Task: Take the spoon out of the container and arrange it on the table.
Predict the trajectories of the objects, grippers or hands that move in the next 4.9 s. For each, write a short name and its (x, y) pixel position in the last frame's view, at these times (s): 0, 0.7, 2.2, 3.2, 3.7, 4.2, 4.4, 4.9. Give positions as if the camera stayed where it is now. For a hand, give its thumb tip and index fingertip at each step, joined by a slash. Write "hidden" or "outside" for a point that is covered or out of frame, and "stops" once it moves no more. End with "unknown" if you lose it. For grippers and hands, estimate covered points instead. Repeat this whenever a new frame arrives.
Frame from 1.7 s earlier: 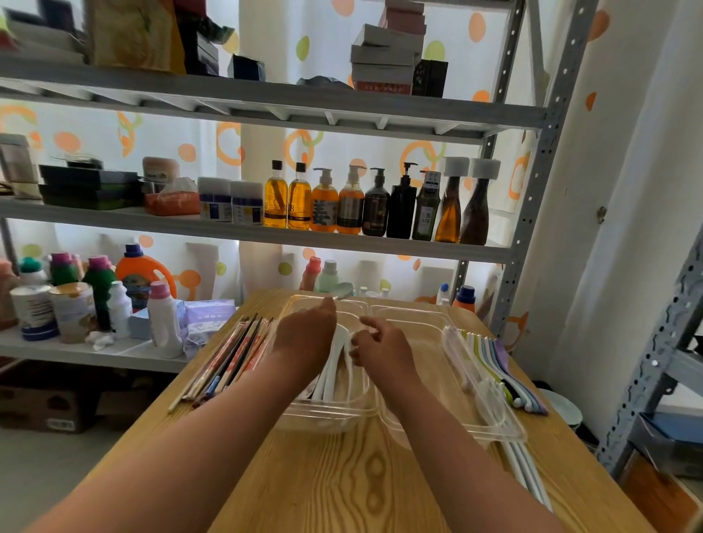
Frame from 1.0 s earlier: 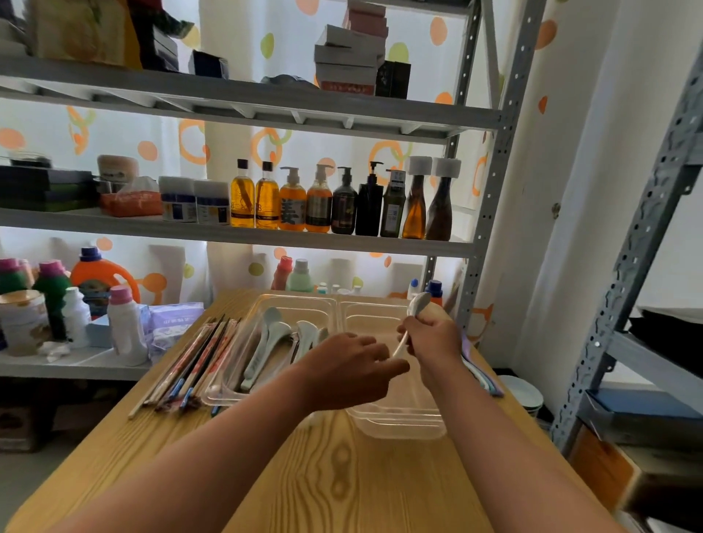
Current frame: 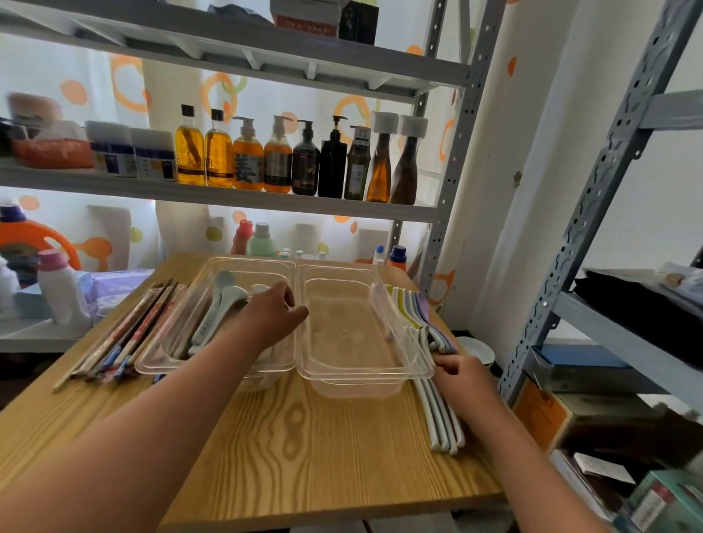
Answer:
pale blue plastic spoon: hidden hidden (267, 320) (437, 352) (459, 392) (461, 394) (452, 392) (440, 398)
left hand: (304, 306)/(292, 304) (306, 306)/(294, 306) (283, 325)/(263, 322) (375, 299)/(366, 300) (312, 295)/(303, 297) stops
right hand: (428, 359)/(422, 355) (441, 332)/(432, 336) (304, 305)/(292, 303) (424, 326)/(427, 319) (450, 371)/(455, 383) (445, 372)/(456, 376) (429, 371)/(450, 382) (423, 361)/(430, 387)

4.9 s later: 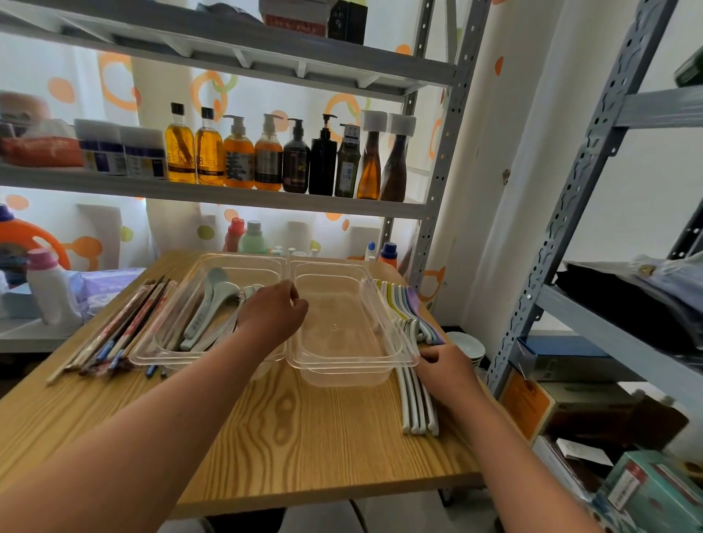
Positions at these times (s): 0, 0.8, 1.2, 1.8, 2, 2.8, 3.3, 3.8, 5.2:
pale blue plastic spoon: (253, 314) (253, 314) (253, 314) (252, 309) (256, 307) (288, 272) (388, 298) (456, 361) (428, 362)
left hand: (303, 292)/(294, 290) (302, 292)/(292, 292) (250, 278)/(242, 282) (260, 336)/(243, 324) (264, 332)/(248, 327) (291, 310)/(301, 284) (364, 342)/(387, 328) (321, 279)/(320, 266) (285, 284)/(274, 276)
right hand: (410, 351)/(417, 375) (428, 330)/(424, 328) (360, 294)/(354, 294) (281, 295)/(275, 291) (295, 300)/(284, 300) (334, 279)/(325, 274) (375, 288)/(377, 290) (439, 340)/(437, 337) (415, 311)/(411, 299)

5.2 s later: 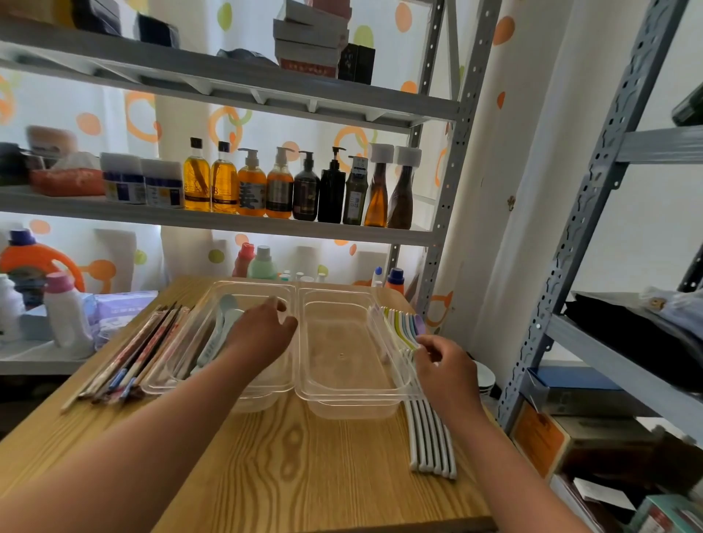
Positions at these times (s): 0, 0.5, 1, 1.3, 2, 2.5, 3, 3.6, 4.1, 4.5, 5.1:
pale blue plastic spoon: hidden (258, 340) (262, 333) (272, 306) (351, 304) (430, 348) (452, 405) (455, 410) (443, 419) (446, 421) (433, 402)
left hand: (294, 313)/(283, 305) (265, 354)/(249, 338) (267, 350)/(256, 349) (275, 305)/(269, 313) (320, 350)/(336, 322) (398, 386)/(429, 368) (304, 301)/(296, 295) (280, 315)/(272, 311) (279, 318)/(273, 318) (277, 318)/(271, 319) (263, 308)/(262, 311)
right hand: (422, 343)/(418, 330) (328, 320)/(322, 308) (330, 333)/(321, 326) (331, 333)/(320, 324) (382, 312)/(379, 299) (420, 325)/(415, 323) (445, 382)/(445, 393) (444, 383)/(447, 378) (428, 379)/(434, 386) (432, 369)/(432, 383) (426, 343)/(423, 360)

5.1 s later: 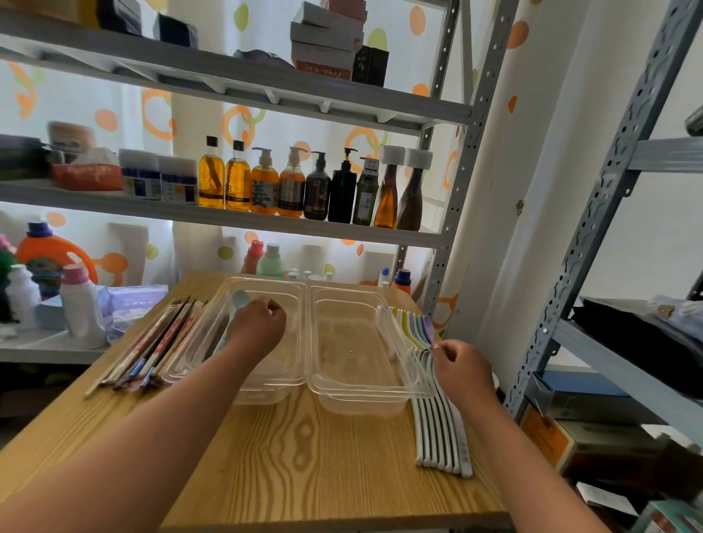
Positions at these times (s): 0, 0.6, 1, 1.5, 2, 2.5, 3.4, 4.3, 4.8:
pale blue plastic spoon: (231, 316) (231, 316) (231, 314) (232, 308) (307, 270) (433, 336) (462, 405) (475, 411) (460, 415)
left hand: (277, 304)/(276, 307) (252, 344)/(239, 328) (224, 338)/(229, 325) (241, 316)/(230, 322) (311, 292)/(305, 307) (423, 368)/(413, 361) (290, 310)/(287, 305) (296, 323)/(295, 321) (296, 324)/(296, 323)
right hand: (436, 342)/(432, 360) (328, 326)/(318, 328) (329, 330)/(319, 329) (338, 333)/(328, 333) (351, 319)/(345, 305) (429, 321)/(434, 314) (452, 396)/(457, 410) (461, 397)/(467, 389) (444, 394)/(448, 411)

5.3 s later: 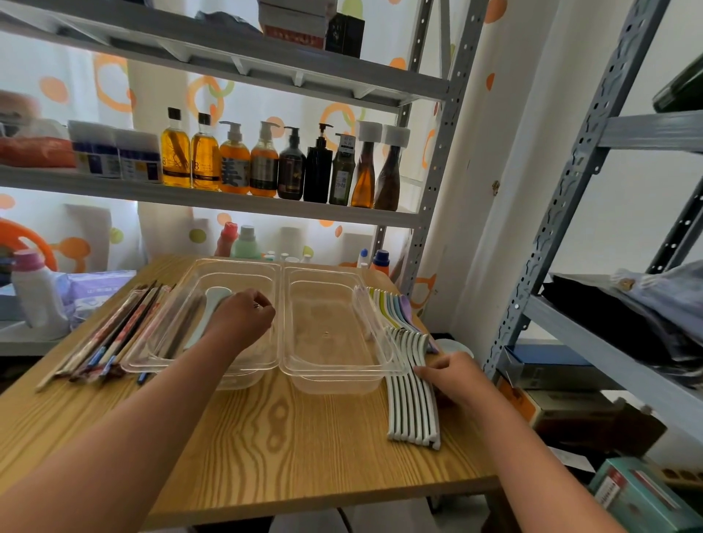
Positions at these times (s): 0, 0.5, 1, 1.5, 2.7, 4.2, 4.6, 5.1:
pale blue plastic spoon: (205, 316) (205, 316) (205, 316) (204, 308) (276, 263) (443, 392) stops
left hand: (270, 307)/(269, 306) (270, 308)/(268, 307) (260, 292)/(265, 295) (201, 312)/(204, 301) (277, 281)/(269, 294) (272, 291)/(270, 298) (264, 297)/(260, 306) (239, 293)/(235, 301)
right hand: (411, 366)/(419, 377) (418, 362)/(422, 378) (386, 321)/(389, 320) (286, 308)/(288, 306) (317, 303)/(315, 292) (430, 371)/(431, 363) (438, 370)/(434, 361) (436, 372)/(435, 361)

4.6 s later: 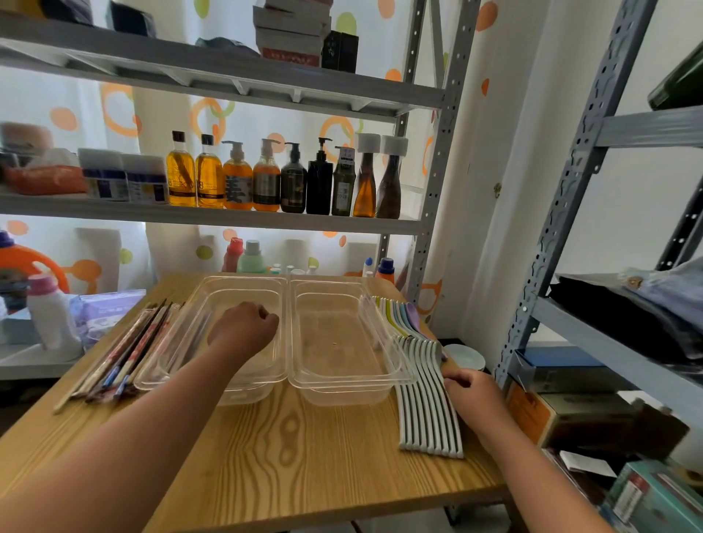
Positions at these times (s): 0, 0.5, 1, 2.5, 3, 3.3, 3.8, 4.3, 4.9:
stainless steel spoon: (192, 341) hidden hidden (215, 326) (213, 328) (217, 316) (282, 313) (278, 347) (272, 445)
left hand: (271, 311)/(267, 320) (246, 308)/(243, 316) (238, 313)/(233, 324) (229, 332)/(222, 325) (248, 349)/(229, 344) (233, 316)/(222, 323) (277, 315)/(279, 327) (264, 327)/(265, 348) (226, 334)/(224, 338)
right hand: (447, 377)/(443, 369) (446, 379)/(444, 368) (447, 371)/(443, 369) (331, 329)/(325, 321) (330, 335)/(321, 328) (327, 336)/(317, 330) (309, 312)/(307, 285) (307, 349)/(301, 339) (297, 435)/(288, 426)

